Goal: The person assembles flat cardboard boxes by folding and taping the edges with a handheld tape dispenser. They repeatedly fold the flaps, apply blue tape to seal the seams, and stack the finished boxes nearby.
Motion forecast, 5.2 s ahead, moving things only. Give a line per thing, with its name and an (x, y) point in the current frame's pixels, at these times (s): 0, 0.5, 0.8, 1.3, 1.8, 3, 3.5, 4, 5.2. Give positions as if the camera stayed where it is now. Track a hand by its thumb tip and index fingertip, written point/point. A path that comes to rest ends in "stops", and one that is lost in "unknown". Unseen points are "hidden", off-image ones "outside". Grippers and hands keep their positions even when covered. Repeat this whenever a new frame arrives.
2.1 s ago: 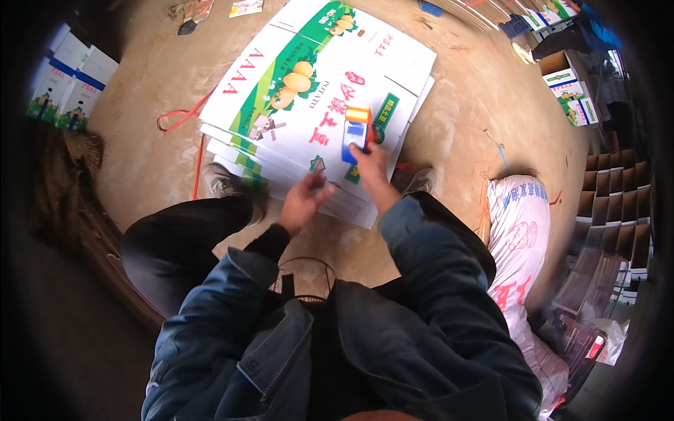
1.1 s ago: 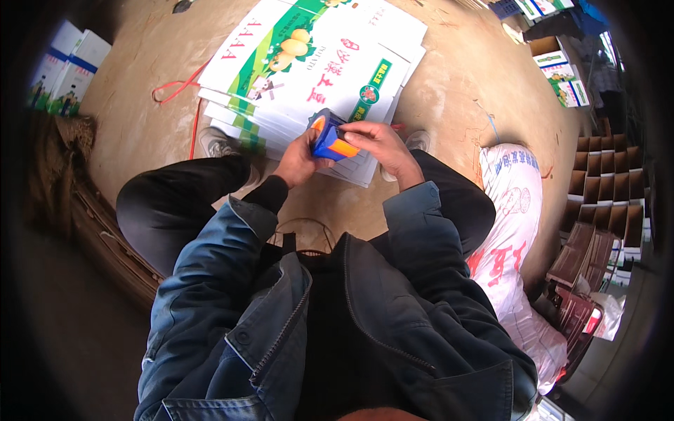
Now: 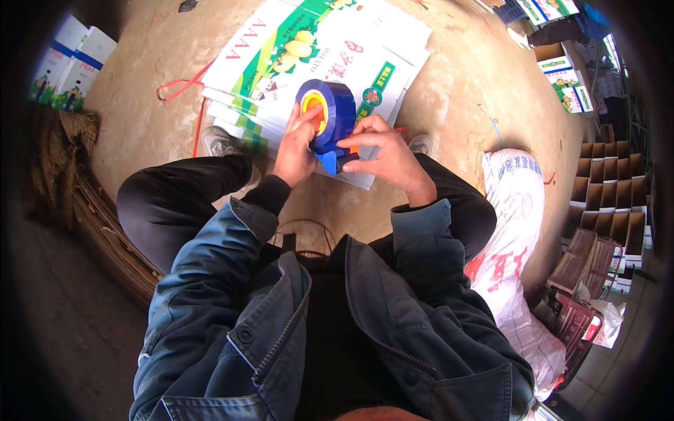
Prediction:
blue and orange tape dispenser: (327, 124) (319, 150) (317, 163) (317, 174) (302, 163) (302, 163) (313, 101) (276, 126) (271, 129)
left hand: (319, 144)/(319, 133) (317, 172)/(312, 151) (315, 185)/(308, 161) (322, 170)/(316, 174) (303, 160)/(291, 172) (303, 154)/(298, 167) (308, 92)/(302, 91) (250, 110)/(262, 99) (261, 120)/(263, 121)
right hand: (349, 171)/(342, 147) (332, 165)/(331, 157) (327, 160)/(325, 162) (332, 147)/(333, 150) (341, 98)/(345, 99) (374, 109)/(377, 99) (375, 127)/(393, 102) (335, 103)/(304, 124) (343, 109)/(338, 108)

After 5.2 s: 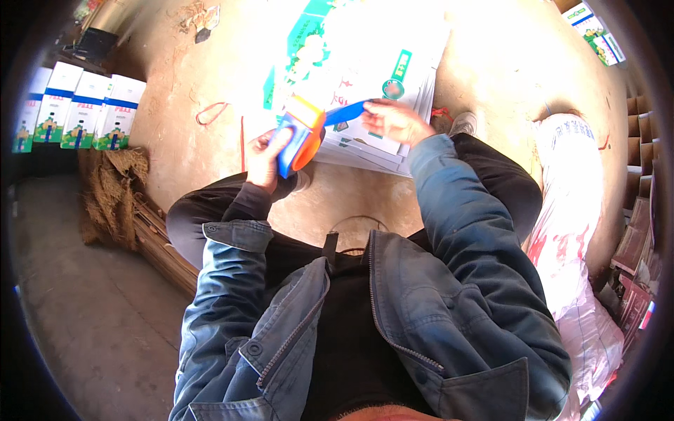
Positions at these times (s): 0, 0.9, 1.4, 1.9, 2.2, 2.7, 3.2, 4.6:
blue and orange tape dispenser: (299, 137) (334, 160) (337, 161) (339, 164) (337, 165) (327, 153) (264, 89) (321, 177)
white and green printed potato box: (342, 68) (342, 68) (342, 68) (342, 68) (342, 68) (342, 68) (323, 19) (344, 113)
left hand: (286, 130)/(291, 130) (334, 152)/(329, 171) (336, 155)/(332, 170) (338, 161)/(336, 171) (336, 163)/(335, 173) (324, 150)/(326, 154) (239, 80)/(258, 77) (314, 171)/(313, 182)
right hand: (368, 103)/(363, 102) (362, 94)/(364, 91) (367, 80)/(375, 74) (371, 77)/(372, 80) (367, 111)/(363, 113) (404, 144)/(399, 118) (396, 78)/(389, 58) (406, 158)/(399, 167)

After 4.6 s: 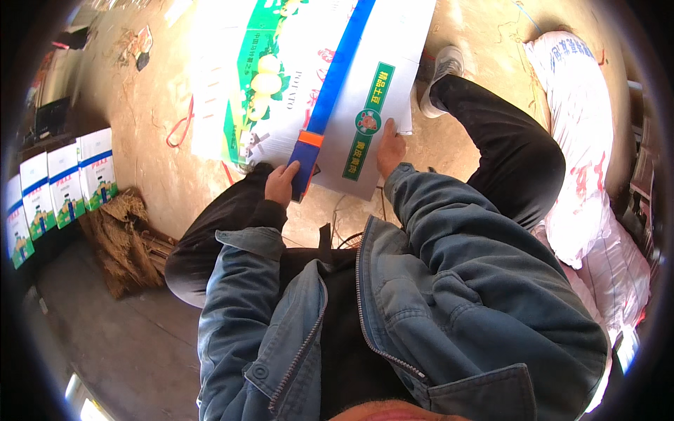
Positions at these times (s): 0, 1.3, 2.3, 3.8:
blue and orange tape dispenser: (304, 164) (317, 177) (295, 144) (268, 171)
white and green printed potato box: (311, 84) (296, 69) (266, 41) (327, 68)
left hand: (294, 161)/(298, 172) (310, 176)/(316, 184) (308, 150)/(299, 126) (269, 168)/(265, 162)
right hand: (392, 115)/(387, 125) (395, 78)/(386, 93) (384, 101)/(363, 77) (456, 3)/(453, 11)

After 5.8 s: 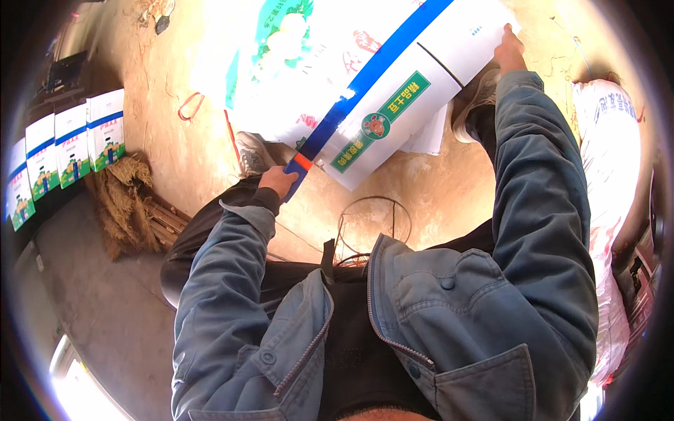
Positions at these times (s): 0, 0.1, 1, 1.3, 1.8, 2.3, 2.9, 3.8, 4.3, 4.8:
blue and orange tape dispenser: (296, 175) (298, 176) (314, 168) (312, 165) hidden hidden (362, 189) (51, 90) hidden (54, 292)
white and green printed potato box: (358, 68) (358, 65) (346, 40) (332, 45) (273, 45) (311, 48) (480, 233) (421, 271) (247, 395) outside
left hand: (295, 174)/(287, 175) (296, 176)/(286, 175) (309, 157)/(317, 152) (291, 125)/(315, 118) (228, 144)/(221, 116) (375, 231)/(370, 191) (399, 237)/(397, 185) unknown
right hand: (505, 23)/(503, 32) (505, 21)/(503, 30) (407, 119)/(408, 121) (428, 116)/(411, 120) (424, 119)/(400, 122) (590, 133)/(471, 4) unknown

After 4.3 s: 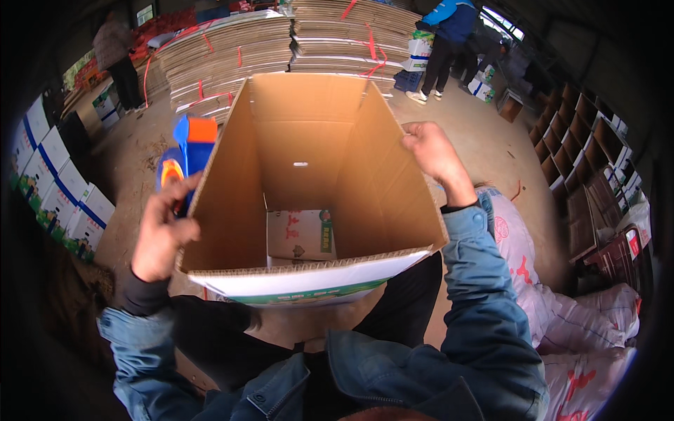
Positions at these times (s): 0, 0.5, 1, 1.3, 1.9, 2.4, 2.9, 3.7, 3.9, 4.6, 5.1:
blue and orange tape dispenser: (186, 160) (195, 181) (196, 174) (193, 173) (204, 155) (269, 127) (318, 139) (269, 113) (277, 125) (301, 135) (328, 118)
white and green printed potato box: (311, 189) (310, 195) (317, 188) (297, 184) (319, 193) (347, 200) (331, 194) (316, 188) (308, 191) (301, 196) (301, 202)
left hand: (192, 233)/(205, 178) (242, 210)/(224, 170) (238, 203)/(227, 168) (239, 208)/(224, 169) (236, 172)/(226, 151) (308, 163)/(306, 141) (318, 188)/(319, 171) (273, 148)/(276, 135) (289, 164)/(290, 145) (311, 165)/(322, 154) (327, 152)/(340, 139)
right hand: (404, 140)/(400, 137) (430, 215)/(428, 176) (306, 205)/(326, 213) (255, 87)/(280, 68) (293, 149)/(298, 152) (293, 180)/(293, 152) (450, 214)/(442, 192) (322, 138)/(329, 129) (307, 146)/(319, 127) (357, 132)/(367, 142) (368, 133)/(374, 145)

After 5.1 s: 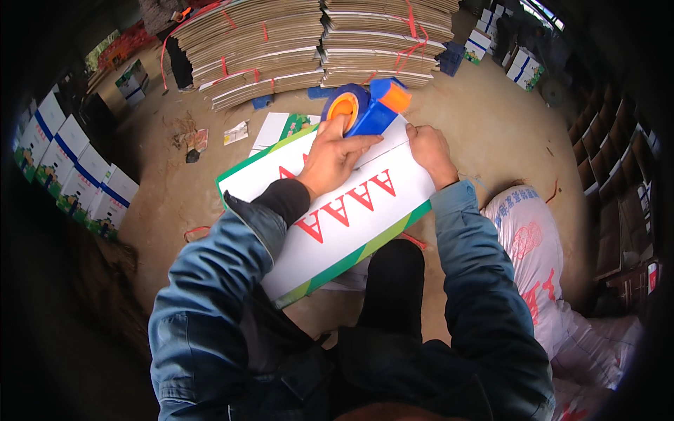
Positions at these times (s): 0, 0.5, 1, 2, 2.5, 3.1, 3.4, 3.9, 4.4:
blue and orange tape dispenser: (363, 111) (373, 113) (385, 126) (376, 130) (383, 144) (383, 144) (387, 144) (388, 146) (233, 223)
white and green printed potato box: (329, 202) (331, 202) (335, 200) (345, 199) (352, 199) (331, 196) (335, 195) (330, 200) (327, 198)
left hand: (361, 151)/(377, 137) (373, 149)/(359, 96) (371, 156)/(366, 104) (363, 124)/(368, 113) (366, 121)/(372, 122) (368, 124)/(371, 119) (381, 127)/(380, 119) (391, 130)/(386, 126) (190, 211)/(205, 200)
right hand: (409, 126)/(415, 139) (430, 91)/(416, 90) (416, 89)/(407, 87) (448, 82)/(447, 83) (424, 122)/(424, 122) (401, 151)/(398, 153) (410, 135)/(406, 145) (403, 110)/(389, 133) (395, 112)/(395, 125)

